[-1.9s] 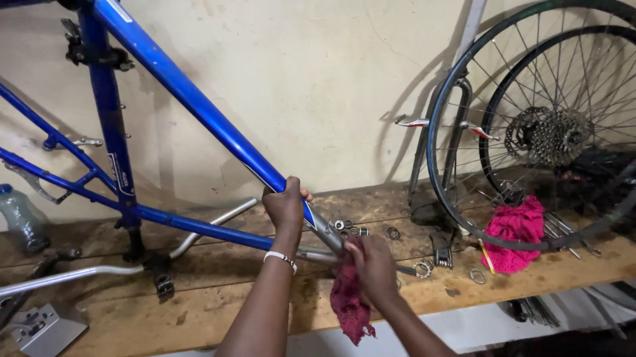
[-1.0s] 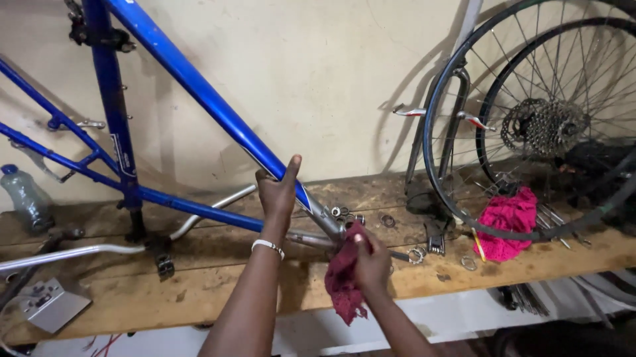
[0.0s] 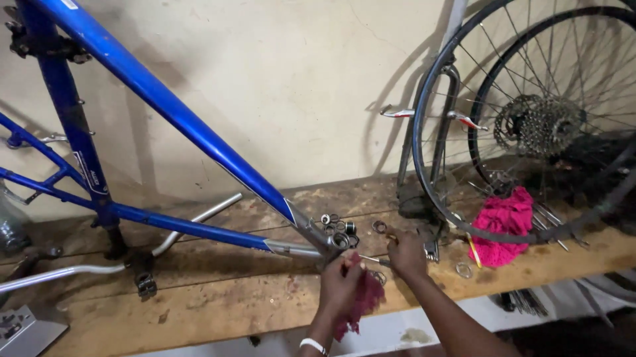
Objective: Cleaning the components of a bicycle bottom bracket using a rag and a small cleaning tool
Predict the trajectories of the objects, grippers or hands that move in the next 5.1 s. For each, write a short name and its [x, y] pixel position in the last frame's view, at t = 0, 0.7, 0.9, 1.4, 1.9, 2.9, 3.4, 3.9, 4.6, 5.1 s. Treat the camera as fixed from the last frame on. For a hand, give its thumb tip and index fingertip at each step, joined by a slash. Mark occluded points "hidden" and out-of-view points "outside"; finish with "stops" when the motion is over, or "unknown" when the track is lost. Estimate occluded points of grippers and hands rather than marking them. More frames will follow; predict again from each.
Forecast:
maroon rag: [362, 297] [369, 289] [368, 287] [372, 285] [371, 285] [374, 295] [372, 293] [373, 290] [372, 283] [365, 279]
small metal bearing ring: hidden hidden hidden [378, 254] hidden hidden hidden [372, 248] [363, 248] [356, 246]
left hand: [361, 262]/[360, 271] [366, 260]/[362, 263] [366, 261]/[363, 262] [363, 264]/[363, 254] [370, 258]/[369, 252] [373, 262]/[371, 262] [359, 256]/[366, 264] [371, 245]/[369, 247] [355, 230]/[350, 229] [361, 231]/[360, 231]
right hand: [395, 243]/[386, 231] [381, 232]/[381, 228] [377, 236]/[376, 234] [382, 255]/[391, 250] [386, 259]/[383, 259] [392, 268]/[387, 264] [386, 256]/[385, 253] [374, 258]/[372, 255] [384, 252]/[386, 255] [369, 233]/[375, 235]

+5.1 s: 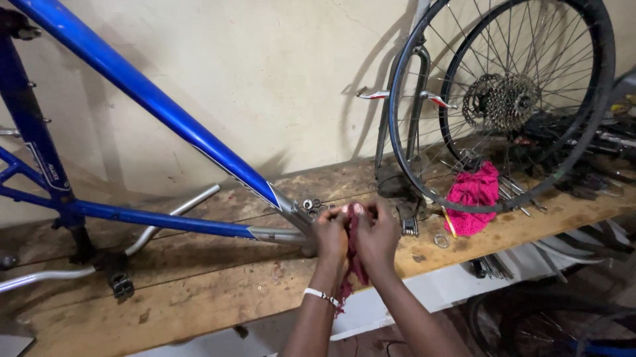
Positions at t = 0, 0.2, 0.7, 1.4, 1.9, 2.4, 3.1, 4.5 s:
maroon rag: [354, 253] [347, 261] [342, 278] [348, 266] [344, 279] [346, 265] [342, 270] [318, 281]
small metal bearing ring: [343, 221] [341, 220] [334, 219] [337, 226] [339, 231] [339, 221] hidden [361, 233]
left hand: [345, 208]/[345, 208] [340, 210]/[341, 208] [331, 211]/[331, 206] [348, 224]/[347, 213] [353, 230]/[349, 217] [336, 216]/[338, 206] [343, 212]/[347, 207] [362, 228]/[359, 225]
right hand: [356, 206]/[361, 208] [350, 203]/[356, 205] [343, 235]/[352, 235] [351, 223]/[358, 218] [357, 212]/[352, 219] [361, 216]/[363, 209] [351, 218]/[352, 212] [403, 233]/[401, 230]

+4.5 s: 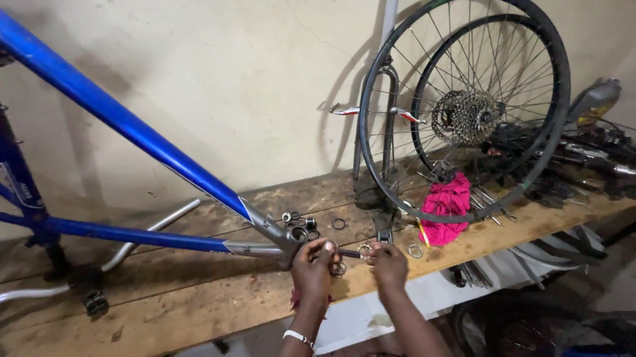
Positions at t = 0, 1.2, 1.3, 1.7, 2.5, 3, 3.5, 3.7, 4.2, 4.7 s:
maroon rag: [296, 296] [306, 275] stops
yellow-handled small brush: [423, 233] [433, 212] [431, 212] [427, 212] [441, 219] [443, 220] [435, 226] [435, 231] [452, 249] [435, 260]
small white cap: hidden [412, 195] [412, 195] [410, 197] [408, 199] [405, 212] [406, 242] [402, 253] stops
left hand: [330, 243]/[328, 240] [406, 179]/[406, 188] [406, 176]/[404, 183] [407, 177]/[407, 180] [412, 198]/[413, 196] [412, 211]/[412, 201] [412, 238]/[415, 232] [412, 251]/[411, 243] [402, 251]/[400, 247] [380, 262]/[381, 259]
right hand: [374, 246]/[372, 243] [437, 224]/[437, 224] [439, 227]/[438, 225] [445, 223]/[444, 221] [455, 222]/[453, 226] [456, 224]/[454, 227] [448, 232]/[445, 236] [450, 241]/[446, 242] [464, 254]/[459, 249] [449, 262]/[445, 258]

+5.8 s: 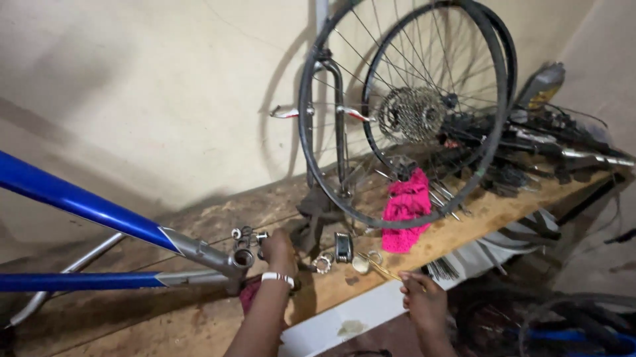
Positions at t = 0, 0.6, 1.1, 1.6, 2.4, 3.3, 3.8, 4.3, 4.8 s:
small metal bearing ring: hidden [286, 239] [279, 228] [289, 220] [290, 215] [293, 218] [293, 215] [289, 212] [291, 220]
yellow-handled small brush: [386, 272] [300, 257] [276, 241] [280, 232] [283, 225] [276, 225] [278, 218] [277, 221] [270, 230]
left hand: [282, 235]/[284, 237] [284, 238]/[286, 232] [276, 224]/[278, 219] [287, 216]/[291, 214] [288, 212]/[289, 207] [289, 210]/[286, 212] [292, 216]/[291, 211] [285, 208]/[285, 205] [288, 218]/[288, 213]
right hand: [404, 276]/[401, 272] [321, 272]/[320, 264] [282, 265]/[283, 254] [286, 263]/[287, 241] [284, 264]/[288, 237] [271, 262]/[281, 238] [280, 262]/[285, 225] [281, 243]/[282, 230] [272, 267]/[278, 242]

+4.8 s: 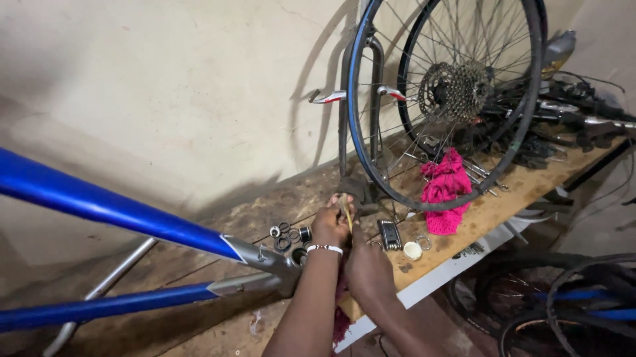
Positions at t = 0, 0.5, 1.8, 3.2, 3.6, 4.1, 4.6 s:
yellow-handled small brush: [348, 215] [348, 212] [361, 213] [360, 217] [360, 217] [359, 219] [362, 212]
right hand: [359, 254]/[357, 228] [357, 241]/[356, 218] [371, 228]/[365, 222] [372, 250]/[366, 225] [372, 234]/[362, 225] [373, 240]/[362, 226] [372, 227]/[367, 225]

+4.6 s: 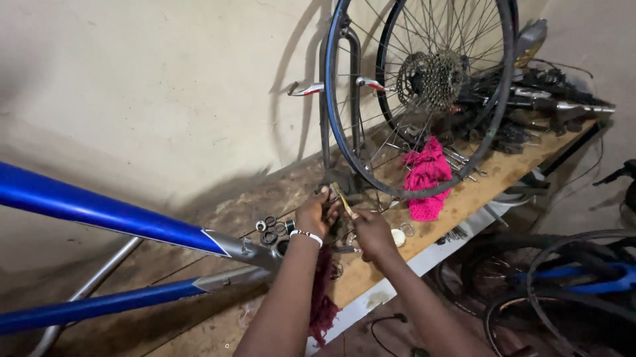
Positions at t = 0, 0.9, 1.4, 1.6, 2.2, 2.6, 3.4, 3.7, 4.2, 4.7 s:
small metal bearing ring: [331, 192] [329, 200] [334, 203] [328, 202] [331, 200] [326, 196] [331, 201] [332, 203] [330, 206] [326, 209]
yellow-handled small brush: [344, 202] [338, 202] [338, 203] [335, 211] [335, 204] [332, 207] [336, 211] [336, 212] [344, 215] [347, 227]
left hand: [328, 189]/[329, 192] [330, 196]/[330, 195] [332, 201]/[337, 208] [325, 196]/[325, 201] [329, 199]/[329, 203] [323, 194]/[320, 194] [329, 197]/[329, 196] [329, 198]/[329, 197] [328, 204]/[326, 202] [330, 206]/[323, 209]
right hand: [354, 216]/[349, 215] [348, 218]/[344, 215] [345, 229]/[339, 209] [336, 243]/[340, 218] [341, 227]/[339, 218] [336, 228]/[333, 217] [340, 239]/[339, 219] [332, 245]/[339, 227] [356, 244]/[348, 229] [354, 245]/[351, 228]

